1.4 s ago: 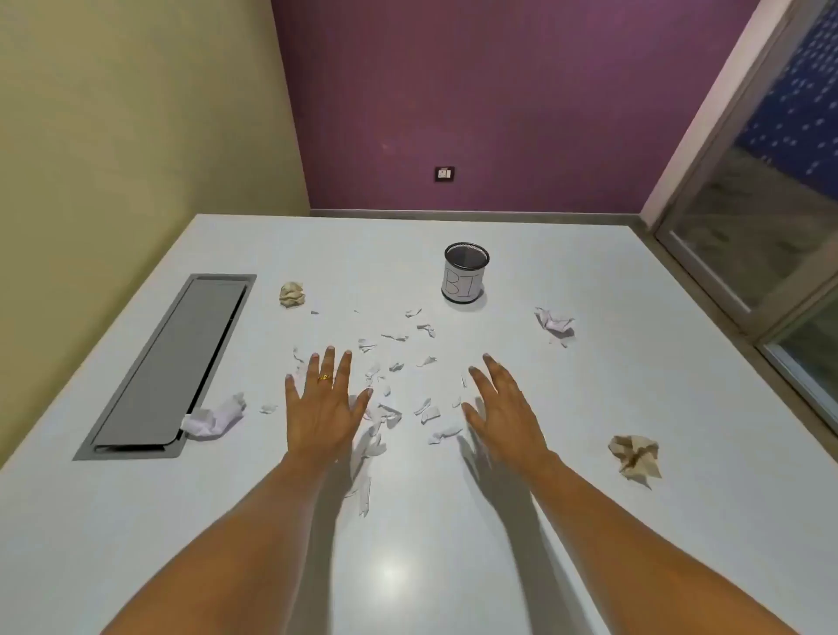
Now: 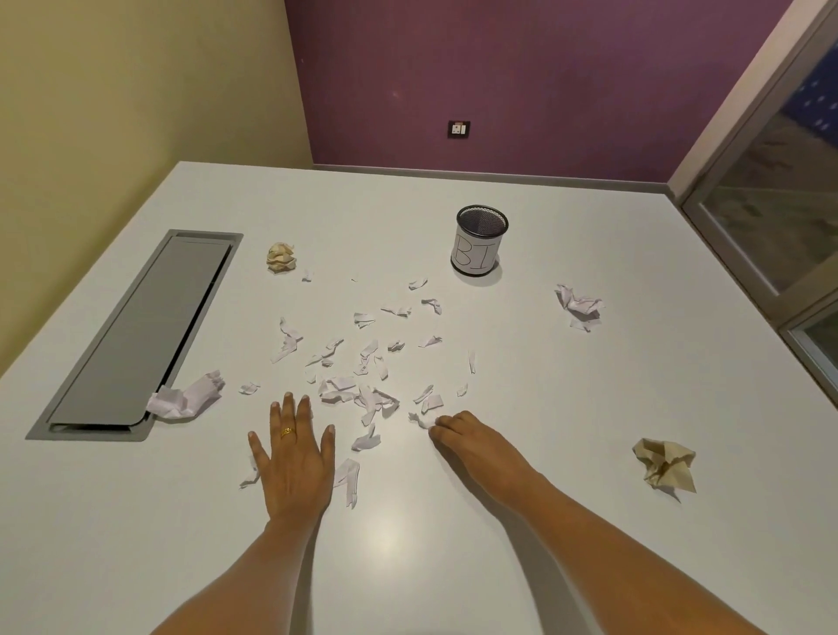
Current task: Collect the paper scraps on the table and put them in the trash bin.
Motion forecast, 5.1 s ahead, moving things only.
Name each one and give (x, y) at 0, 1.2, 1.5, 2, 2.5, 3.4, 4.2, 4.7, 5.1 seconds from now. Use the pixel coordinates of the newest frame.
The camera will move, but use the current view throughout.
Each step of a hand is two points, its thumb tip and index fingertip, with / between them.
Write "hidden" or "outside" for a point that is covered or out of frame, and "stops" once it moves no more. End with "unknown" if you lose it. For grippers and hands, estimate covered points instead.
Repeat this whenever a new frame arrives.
white paper scrap: (420, 420) (448, 231) (476, 197) hidden hidden hidden hidden hidden hidden
pair of folded white paper scraps: (428, 399) (428, 399) (428, 399) (428, 399) (428, 399) (424, 417) (451, 389) (482, 239) (493, 218)
small white paper scrap: hidden (313, 416) (313, 416) (313, 416) (313, 416) (313, 415) (350, 350) (454, 239) (478, 206)
left hand: (327, 428)/(302, 401) (326, 425)/(304, 409) (325, 425)/(307, 411) (326, 426)/(308, 412) (313, 432)/(302, 405) (304, 419)/(302, 408) (345, 351)/(349, 349) (442, 237)/(449, 239) (464, 208)/(467, 207)
right hand: (449, 439)/(433, 426) (469, 254)/(460, 254) (494, 220)/(483, 208) (496, 219)/(482, 213) (459, 301)/(449, 299) (439, 415)/(429, 419) (469, 381)/(451, 382) (498, 244)/(486, 241) (503, 214)/(494, 211)

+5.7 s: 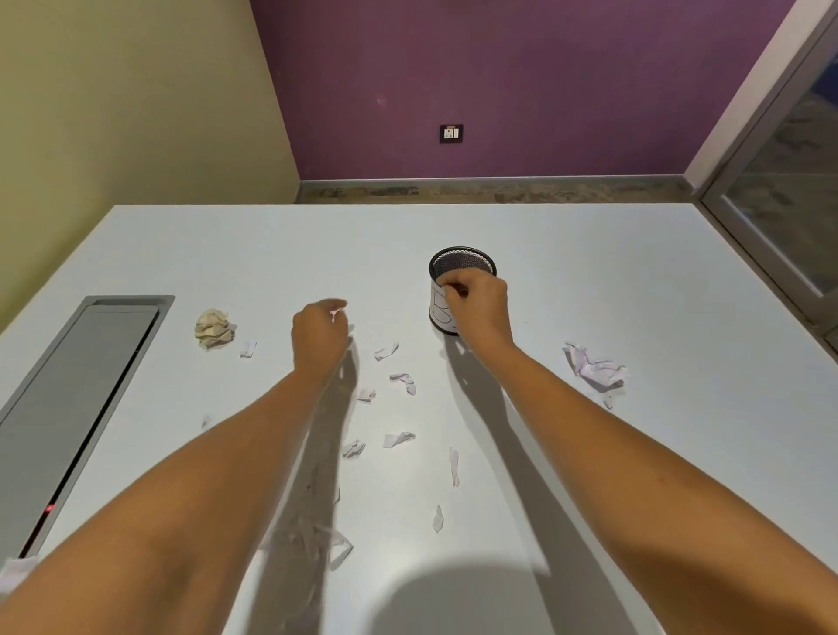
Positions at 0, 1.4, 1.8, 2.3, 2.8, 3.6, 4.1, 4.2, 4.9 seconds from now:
bunch of twisted white paper scraps: (403, 382) (392, 410) (432, 274) hidden hidden hidden hidden hidden hidden
bunch of white paper scraps: (365, 394) (365, 394) (365, 394) (365, 394) (365, 394) (349, 401) (369, 401) (378, 383) hidden
left hand: (333, 313)/(343, 305) (285, 408)/(276, 394) stops
right hand: (453, 288)/(438, 280) (405, 410)/(400, 414) (446, 284)/(439, 282) (472, 266)/(456, 252) (390, 320)/(382, 304) (366, 403)/(351, 389) (377, 397)/(373, 399) (389, 380)/(378, 374) (464, 276)/(459, 254)

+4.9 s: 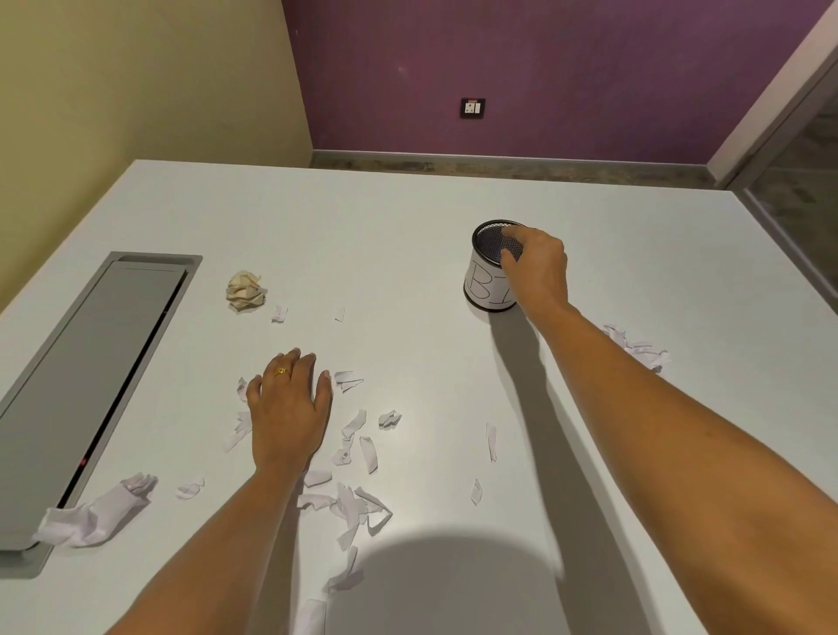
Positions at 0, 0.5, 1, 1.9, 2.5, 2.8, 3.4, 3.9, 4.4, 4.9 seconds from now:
thin white paper slivers: (491, 441) (491, 441) hidden hidden (482, 387) (503, 263) (519, 257) hidden hidden hidden
creased white paper scrap: (347, 380) (347, 380) (347, 380) (351, 381) (400, 309) (489, 239) hidden hidden hidden hidden
left hand: (321, 377)/(309, 362) (319, 377)/(310, 363) (308, 366)/(312, 361) (334, 378)/(356, 376) (400, 308)/(403, 307) (483, 239)/(482, 237) (467, 232)/(475, 224) (376, 283)/(387, 275) (259, 327)/(264, 316) (215, 347)/(213, 329)
right hand: (511, 249)/(505, 227) (513, 269)/(500, 256) (468, 431)/(474, 402) (487, 504)/(474, 497) (499, 381)/(476, 375) (516, 270)/(504, 271) (544, 234)/(518, 224) (484, 281)/(464, 276) (388, 338)/(376, 329) (333, 338)/(336, 309)

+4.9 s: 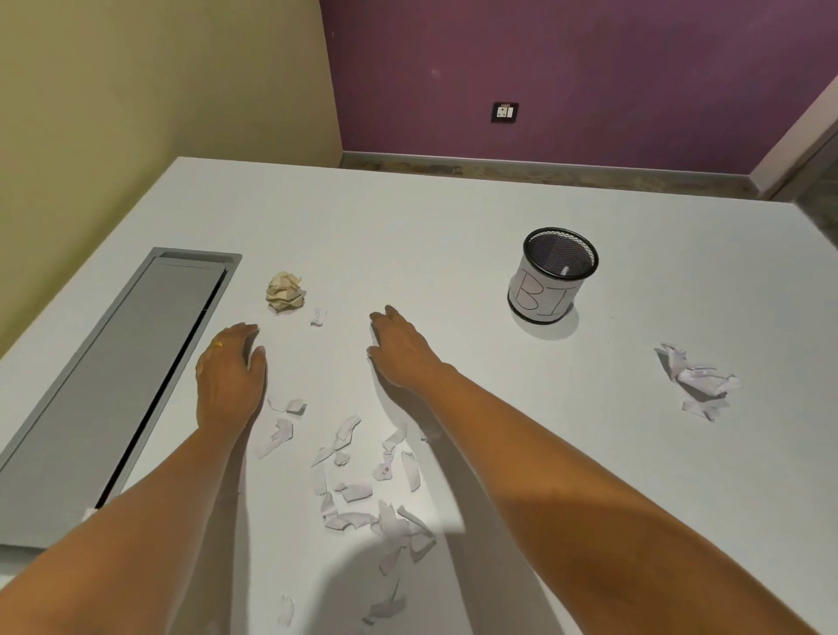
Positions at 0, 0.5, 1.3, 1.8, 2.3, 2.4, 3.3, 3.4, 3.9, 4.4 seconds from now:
tiny white paper scrap: (318, 318) (313, 319) hidden hidden hidden hidden (569, 246) hidden hidden hidden
long white paper scrap: (276, 437) (276, 437) (276, 437) (276, 437) (290, 413) (307, 392) (565, 243) (560, 246) hidden hidden
left hand: (255, 349)/(253, 330) (256, 345)/(255, 330) (246, 353)/(253, 339) (293, 398)/(268, 391) (287, 405)/(289, 403) (304, 391)/(307, 386) (548, 243)/(543, 230) (545, 239)/(547, 227) (502, 239)/(518, 221) (351, 369)/(368, 353)
right hand: (374, 345)/(377, 314) (339, 335)/(317, 303) (398, 367)/(381, 367) (451, 416)/(441, 420) (507, 429)/(494, 436) (506, 425)/(494, 437) (586, 247)/(567, 241) (591, 249)/(564, 236) (600, 261)/(573, 247) (524, 379)/(503, 372)

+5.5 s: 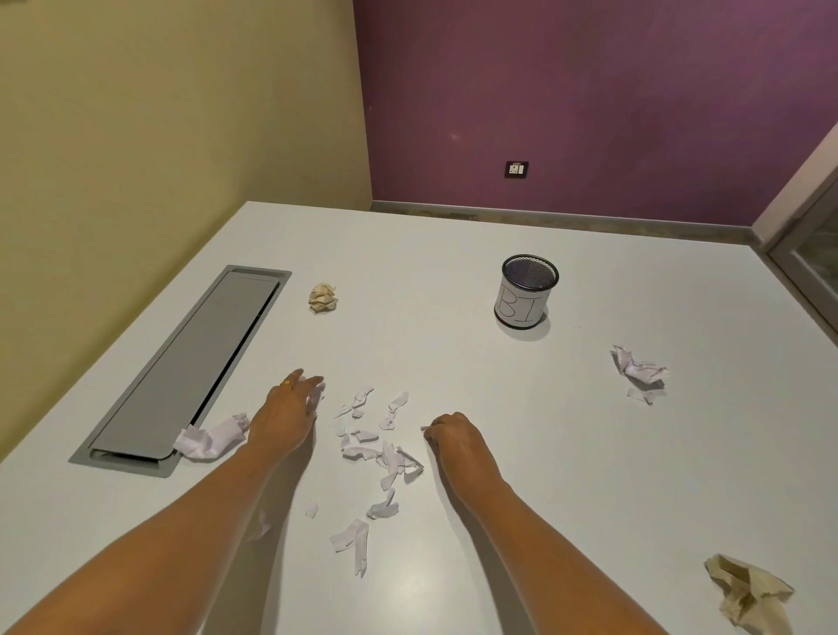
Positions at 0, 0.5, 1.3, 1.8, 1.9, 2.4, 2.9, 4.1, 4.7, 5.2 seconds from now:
small folded white paper scrap: (318, 395) (332, 387) (356, 372) (480, 273) (500, 263) (522, 271) hidden hidden hidden hidden
small crumpled white paper scrap: (427, 431) (437, 432) (481, 411) (506, 341) (511, 328) (531, 273) hidden hidden hidden hidden
narrow white paper scrap: (344, 410) (344, 410) hidden hidden hidden hidden hidden (344, 411) (396, 351) (538, 264)
left hand: (311, 406)/(318, 375) (298, 417)/(310, 423) (340, 366)/(352, 366) (477, 272)/(475, 267) (498, 261)/(493, 250) (511, 267)/(497, 245) (440, 294)/(446, 275) (346, 412)/(341, 416) (397, 348)/(395, 350) (532, 260)/(531, 259)
right hand: (440, 435)/(439, 453) (450, 439)/(451, 454) (485, 392)/(493, 417) (533, 304)/(535, 311) (549, 290)/(542, 295) (545, 270)/(536, 269) (551, 286)/(540, 297) (531, 427)/(538, 399) stops

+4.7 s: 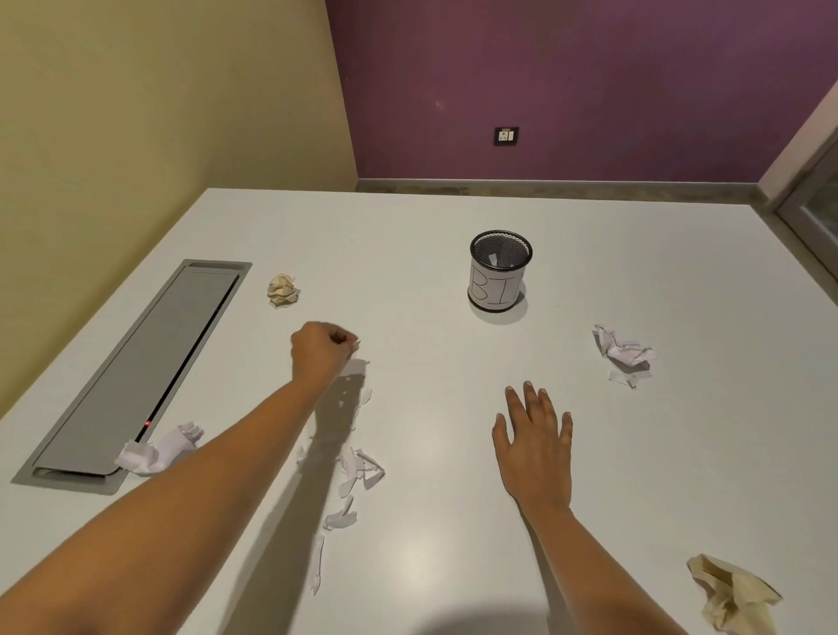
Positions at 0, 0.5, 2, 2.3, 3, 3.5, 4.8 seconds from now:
narrow white paper scrap: (354, 346) (507, 241) hidden hidden hidden hidden hidden
twisted white paper scrap: hidden hidden (328, 396) (331, 393) (341, 372) (477, 237) hidden
left hand: (355, 343)/(354, 344) (499, 237)/(499, 236) (319, 398)/(336, 379) (317, 386)/(331, 389) (327, 366)/(334, 368) (459, 229)/(470, 233) (365, 354)/(369, 350)

